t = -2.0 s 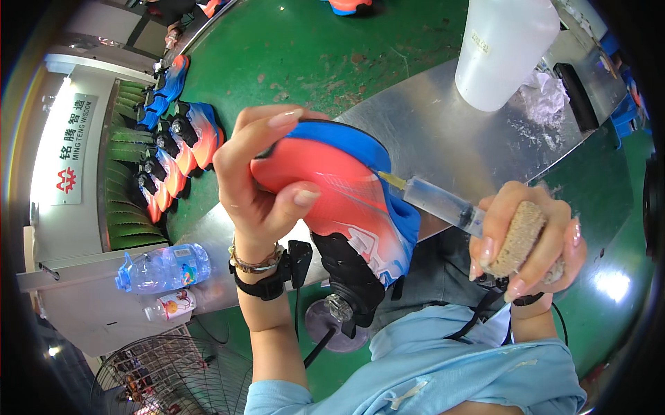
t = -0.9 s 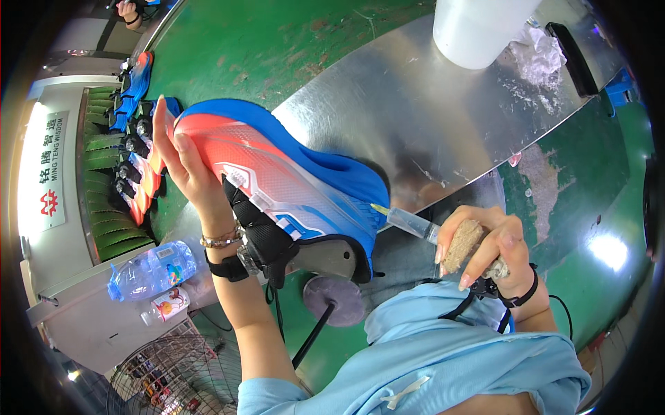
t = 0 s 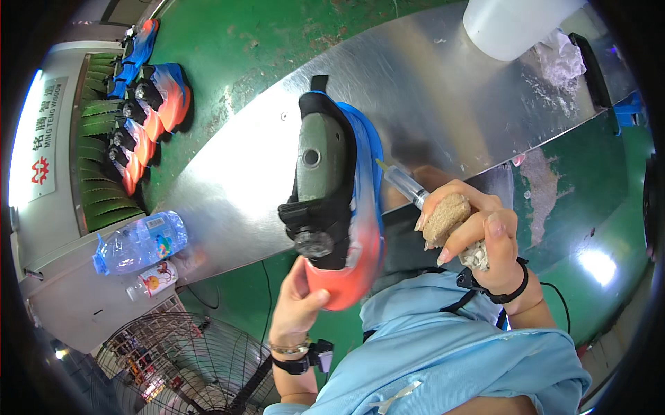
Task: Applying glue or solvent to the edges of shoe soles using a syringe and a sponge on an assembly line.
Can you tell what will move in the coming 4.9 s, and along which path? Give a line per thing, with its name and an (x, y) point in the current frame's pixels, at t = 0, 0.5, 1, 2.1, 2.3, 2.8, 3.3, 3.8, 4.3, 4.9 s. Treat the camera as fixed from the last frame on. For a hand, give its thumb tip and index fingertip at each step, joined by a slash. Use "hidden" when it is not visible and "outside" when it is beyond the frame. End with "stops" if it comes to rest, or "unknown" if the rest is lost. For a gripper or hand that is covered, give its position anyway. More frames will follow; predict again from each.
syringe with yellow needle: (405, 185) (427, 231) (502, 258) (512, 217) (505, 222) (500, 212) (598, 123) (571, 94) (557, 124) (555, 121)
tan sponge: (446, 219) (469, 265) (546, 320) (522, 309) (512, 310) (511, 292) (594, 156) (575, 109) hidden hidden
coral and blue sneaker: (335, 202) (347, 209) (375, 192) (381, 115) (376, 115) (380, 105) (186, 52) (162, 17) stops
left hand: (326, 288)/(321, 249) (370, 297)/(382, 265) (426, 257)/(444, 186) (449, 133)/(459, 127) (447, 128)/(462, 129) (443, 117)/(463, 119) (158, 75)/(185, 64) (186, 71)/(180, 77) (187, 47)/(188, 59) (172, 57)/(173, 59)
right hand: (493, 218)/(446, 254) (517, 269)/(467, 302) (596, 330)/(526, 356) (537, 360)/(492, 331) (526, 349)/(490, 324) (511, 322)/(492, 307) (587, 178)/(575, 163) (573, 121)/(559, 113) (568, 125)/(557, 117) (570, 118)/(559, 112)

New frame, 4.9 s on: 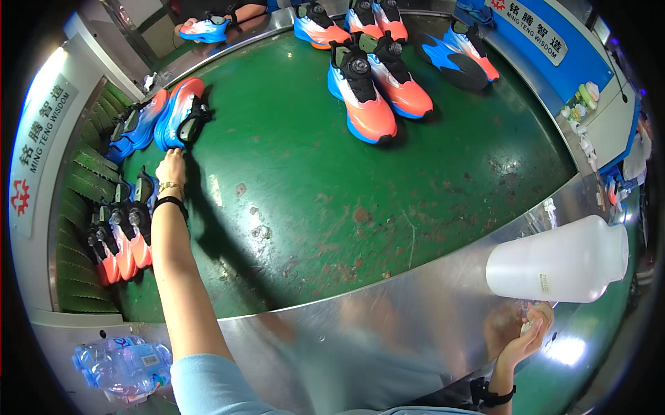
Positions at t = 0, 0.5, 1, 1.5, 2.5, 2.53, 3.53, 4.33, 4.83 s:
syringe with yellow needle: (527, 322) (527, 326) (526, 322) (528, 322) (548, 299) (547, 298) (547, 403) outside (479, 411)
tan sponge: hidden hidden (535, 316) (538, 312) (555, 311) (555, 311) outside outside outside
coral and blue sneaker: (181, 114) (184, 115) (184, 121) (192, 224) (195, 246) stops
coral and blue sneaker: (361, 96) (361, 96) (361, 96) (361, 96) (352, 189) (357, 225) outside outside outside
left hand: (179, 153)/(179, 154) (186, 156)/(172, 157) (179, 137)/(179, 147) (168, 261)/(174, 255) (307, 201)/(312, 195) (307, 247)/(316, 231) outside outside/(490, 402) outside/(407, 361)
right hand: (539, 321)/(532, 313) (538, 325)/(534, 314) (538, 322)/(531, 312) (537, 320)/(531, 309) (573, 312)/(569, 295) (574, 311)/(570, 296) unknown

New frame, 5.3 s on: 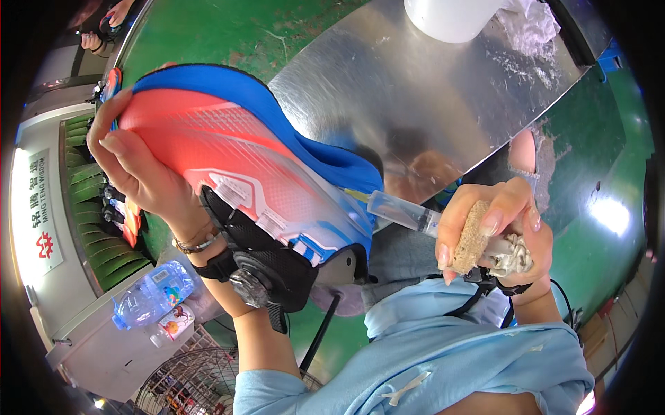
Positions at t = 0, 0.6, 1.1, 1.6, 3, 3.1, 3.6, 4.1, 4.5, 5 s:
syringe with yellow needle: (403, 213) (407, 201) (381, 195) (400, 260) (475, 270) (469, 273) (596, 199) (573, 76) (545, 76) (593, 158)
tan sponge: (473, 237) (452, 235) (423, 219) (447, 286) (481, 353) (478, 351) (589, 253) (572, 108) (551, 131) (593, 149)
coral and blue sneaker: (249, 176) (268, 168) (291, 221) (332, 257) (359, 208) (363, 207) (173, 110) (134, 122) stops
coral and blue sneaker: outside outside outside outside outside outside outside outside outside (208, 39)
left hand: (104, 133)/(118, 96) (145, 123)/(149, 117) (252, 289)/(250, 266) (353, 310)/(361, 267) (385, 179)/(424, 152) (373, 171)/(424, 147) (178, 124)/(194, 113) (201, 67)/(221, 62) outside (195, 90)/(211, 66)
right hand: (556, 209)/(475, 235) (513, 209)/(447, 233) (474, 196)/(424, 154) (507, 267)/(465, 241) (479, 382)/(468, 371) (494, 385)/(449, 368) (594, 315)/(597, 252) (578, 116)/(576, 88) (536, 130)/(538, 105) (588, 170)/(592, 133)

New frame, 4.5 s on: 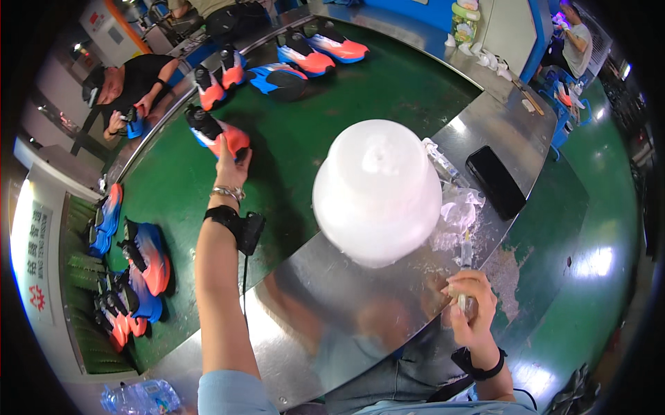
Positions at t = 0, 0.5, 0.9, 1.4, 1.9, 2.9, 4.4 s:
syringe with yellow needle: (467, 259) (502, 311) (499, 250) (440, 404) outside (351, 399) (345, 372)
tan sponge: (467, 302) (503, 305) (495, 242) outside outside outside (373, 390)
coral and blue sneaker: (218, 133) (228, 243) (272, 382) outside outside outside (265, 345)
left hand: (222, 136)/(236, 143) (215, 268)/(225, 245) (188, 329)/(184, 297) (238, 391)/(202, 349) outside/(247, 383) (267, 409)/(222, 350) (206, 300)/(190, 282)
right hand: (453, 305)/(458, 285) (495, 322)/(502, 293) (521, 232)/(498, 228) outside unknown

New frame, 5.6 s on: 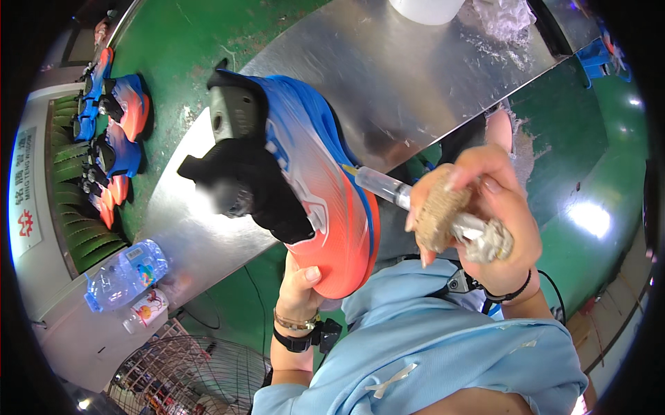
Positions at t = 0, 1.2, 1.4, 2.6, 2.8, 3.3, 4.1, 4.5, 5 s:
syringe with yellow needle: (382, 186) (497, 158) (490, 153) (553, 82) (551, 70) (538, 84) (518, 57) (518, 58) (529, 90)
tan sponge: (441, 213) (531, 244) (518, 243) (565, 122) (562, 115) (542, 74) (528, 77) (525, 86) (532, 80)
coral and blue sneaker: (291, 182) (331, 105) (340, 66) (133, 109) stops
left hand: (313, 271)/(332, 233) (397, 122)/(405, 78) (379, 82)/(406, 69) (66, 166)/(54, 210) unknown
right hand: (492, 179)/(445, 171) (568, 260)/(555, 212) (553, 261)/(546, 208) (593, 142)/(582, 103) (590, 136)/(580, 96) (554, 92)/(547, 67) (538, 93)/(528, 73) (534, 99)/(525, 81) (542, 100)/(528, 75)

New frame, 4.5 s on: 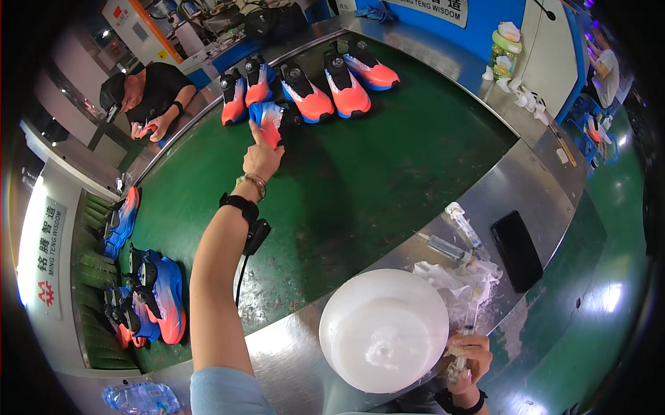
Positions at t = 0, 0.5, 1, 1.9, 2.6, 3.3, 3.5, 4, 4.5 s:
syringe with yellow needle: (467, 330) (459, 368) (449, 371) outside outside outside outside outside outside
tan sponge: (462, 358) (465, 359) (453, 363) outside outside outside outside outside outside
coral and blue sneaker: (268, 122) (246, 304) outside outside outside (252, 391) (247, 381) (259, 357) (283, 406)
left hand: (281, 148)/(255, 121) (210, 324)/(233, 311) outside outside outside/(206, 401) (164, 362)/(171, 328) (163, 338)/(172, 313) (189, 352)/(193, 339) outside

